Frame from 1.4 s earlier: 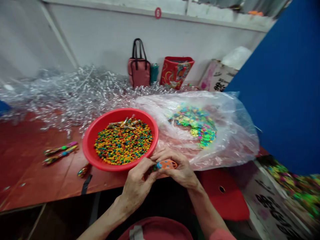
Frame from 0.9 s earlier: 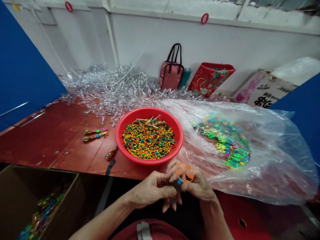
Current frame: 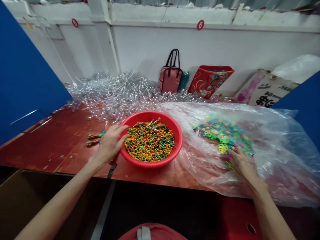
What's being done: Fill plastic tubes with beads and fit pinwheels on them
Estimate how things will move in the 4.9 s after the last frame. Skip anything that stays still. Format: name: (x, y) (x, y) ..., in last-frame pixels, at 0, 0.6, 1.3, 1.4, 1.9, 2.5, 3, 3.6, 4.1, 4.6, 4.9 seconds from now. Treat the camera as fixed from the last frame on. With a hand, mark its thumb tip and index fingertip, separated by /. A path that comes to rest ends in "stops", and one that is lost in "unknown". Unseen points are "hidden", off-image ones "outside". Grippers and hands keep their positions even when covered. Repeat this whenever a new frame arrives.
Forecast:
clear plastic tube: hidden (148, 131) (149, 137) (153, 141) (164, 147) (160, 147) (168, 143) (161, 154) (161, 148) (160, 154) (166, 169)
green pinwheel with pink cap: hidden hidden hidden hidden (209, 141) (213, 138) (188, 133) (176, 140) (177, 139) (173, 142) (171, 144)
left hand: (128, 133)/(128, 127) (158, 133)/(154, 133) (162, 136)/(157, 131) (164, 139)/(159, 134) (167, 147)/(170, 139) (160, 148)/(161, 150) (172, 143)/(173, 140) (167, 154)/(168, 153) (166, 148)/(163, 148) (171, 159)/(164, 156) (172, 167)/(172, 166)
right hand: (230, 154)/(225, 150) (232, 162)/(231, 157) (224, 151)/(217, 149) (221, 152)/(214, 149) (209, 142)/(209, 142) (208, 142)/(210, 145) (183, 135)/(180, 133) (166, 146)/(166, 148) (166, 144)/(168, 143) (164, 150)/(167, 148) (173, 149)/(167, 140)

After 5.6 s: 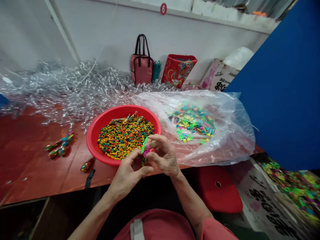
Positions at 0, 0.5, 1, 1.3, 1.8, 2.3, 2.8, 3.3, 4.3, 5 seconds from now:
clear plastic tube: (143, 161) (124, 163) (56, 151) stops
green pinwheel with pink cap: (145, 146) (131, 153) (62, 139) stops
clear plastic tube: hidden hidden (132, 117) (133, 116) (130, 130) (130, 130) (137, 139) (146, 136) (142, 146) (123, 166)
blue pinwheel with yellow cap: hidden hidden hidden hidden (199, 135) (191, 134) (175, 126) (160, 122) (154, 128) (143, 145)
left hand: (152, 163)/(149, 160) (130, 165)/(128, 161) (127, 130)/(125, 125) (137, 126)/(136, 125) (133, 133)/(131, 134) (136, 132)/(135, 132) (138, 144)/(138, 145) (147, 140)/(149, 140) (148, 150)/(147, 143) (127, 173)/(129, 164)
right hand: (146, 155)/(148, 138) (158, 154)/(155, 141) (188, 139)/(188, 140) (188, 137)/(188, 138) (196, 133)/(195, 133) (188, 135)/(189, 136) (170, 130)/(169, 133) (156, 126)/(155, 127) (146, 135)/(147, 134) (130, 160)/(134, 147)

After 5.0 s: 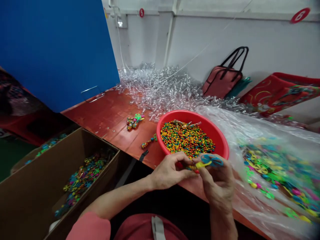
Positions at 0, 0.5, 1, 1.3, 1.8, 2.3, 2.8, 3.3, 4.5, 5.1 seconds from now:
clear plastic tube: (191, 167) (150, 147) (145, 139) (143, 135) (139, 129) stops
blue pinwheel with yellow cap: (210, 160) (158, 136) (150, 127) stops
clear plastic tube: hidden hidden (198, 124) (197, 125) (228, 150) (198, 147) (214, 144) (202, 153) (207, 156) (196, 156)
green pinwheel with pink cap: hidden hidden hidden (269, 184) (290, 172) (266, 161) (255, 152) (226, 153) (229, 141) (219, 151)
left hand: (202, 179)/(194, 169) (160, 149)/(159, 146) (196, 125)/(194, 120) (197, 127)/(195, 126) (234, 149)/(230, 150) (200, 151)/(199, 150) (217, 148)/(216, 149) (207, 156)/(207, 158) (217, 155)/(211, 160) (202, 164)/(200, 163)
right hand: (200, 167)/(209, 158) (175, 165)/(178, 147) (255, 181)/(246, 176) (267, 188)/(262, 186) (265, 167)/(261, 163) (246, 158)/(241, 155) (240, 149)/(234, 145) (217, 154)/(209, 153) (213, 145)/(215, 134) (202, 154)/(206, 151)

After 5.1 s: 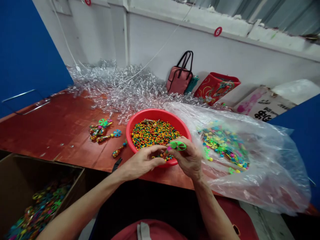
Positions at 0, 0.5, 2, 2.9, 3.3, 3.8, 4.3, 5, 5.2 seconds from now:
clear plastic tube: (161, 154) (119, 152) (114, 137) stops
green pinwheel with pink cap: (178, 145) (130, 144) (115, 126) stops
clear plastic tube: hidden hidden (163, 121) (187, 159) (185, 159) (178, 156) (177, 155) (168, 165) (164, 166)
green pinwheel with pink cap: hidden hidden hidden (199, 144) (201, 145) (194, 144) (195, 148) (183, 159) (178, 162)
left hand: (168, 160)/(167, 158) (133, 152)/(130, 148) (168, 126)/(166, 124) (200, 164)/(196, 158) (196, 164)/(194, 160) (190, 162)/(187, 158) (193, 163)/(184, 158) (179, 169)/(177, 167) (178, 171)/(176, 169)
right hand: (167, 150)/(169, 147) (127, 152)/(129, 131) unknown

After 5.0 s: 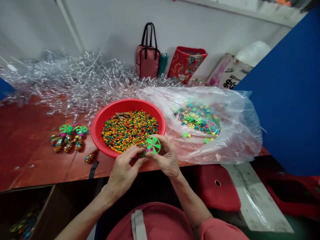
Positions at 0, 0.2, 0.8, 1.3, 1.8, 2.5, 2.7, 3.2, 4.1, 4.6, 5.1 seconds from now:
clear plastic tube: (142, 155) (138, 158) (118, 168) (105, 154) (136, 177) (76, 136) (72, 137) stops
green pinwheel with pink cap: (153, 145) (148, 150) (124, 152) (93, 132) (137, 155) (88, 126) stops
clear plastic tube: hidden hidden hidden hidden hidden (119, 115) (117, 116) (128, 116) (139, 142) (141, 143) (136, 141)
yellow pinwheel with blue cap: hidden hidden hidden hidden hidden (182, 117) (186, 115) (180, 121) (150, 121) (148, 120) (139, 122)
left hand: (148, 157)/(148, 155) (146, 159)/(146, 157) (128, 167)/(131, 161) (98, 152)/(104, 149) (139, 173)/(144, 176) (93, 123)/(91, 124) (119, 118)/(114, 120) (130, 116)/(132, 116) (145, 141)/(148, 140) (148, 137)/(148, 142) (147, 141)/(141, 141)
right hand: (143, 154)/(146, 138) (140, 160)/(139, 139) (135, 165)/(131, 147) (180, 133)/(178, 129) (136, 169)/(135, 147) (180, 123)/(184, 123) (185, 118)/(187, 118) (178, 121)/(177, 120) (145, 128)/(143, 129) (143, 127)/(143, 124) (138, 130)/(140, 112)

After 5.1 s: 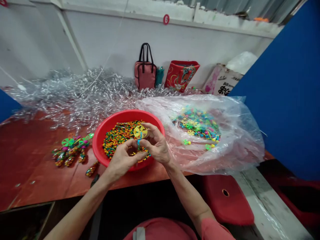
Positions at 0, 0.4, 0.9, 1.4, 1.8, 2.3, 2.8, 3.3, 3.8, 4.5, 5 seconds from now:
clear plastic tube: (138, 151) (141, 160) (67, 161) outside stops
yellow pinwheel with blue cap: (140, 133) (145, 137) (77, 142) (26, 194) stops
clear plastic tube: hidden hidden hidden (121, 125) (124, 124) (134, 122) (134, 126) (144, 142) (141, 145) (148, 154) (138, 165)
green pinwheel with yellow cap: (186, 142) (186, 142) (186, 142) (189, 136) (190, 135) (181, 136) (175, 132) (152, 124) (147, 128) (152, 130) (146, 145)
left hand: (147, 152)/(143, 151) (151, 159)/(146, 161) (85, 159)/(80, 157) (119, 126)/(121, 125) (124, 125)/(124, 126) (132, 124)/(135, 123) (134, 126)/(137, 125) (145, 145)/(151, 141) (147, 148)/(147, 143) (154, 149)/(154, 152) (146, 162)/(148, 165)
right hand: (139, 141)/(140, 124) (147, 151)/(148, 129) (186, 139)/(183, 140) (187, 140)/(188, 140) (186, 139)/(186, 141) (177, 139)/(177, 138) (170, 135)/(170, 134) (151, 129)/(148, 129) (144, 136)/(145, 137) (151, 138)/(149, 139) (141, 151)/(142, 153)

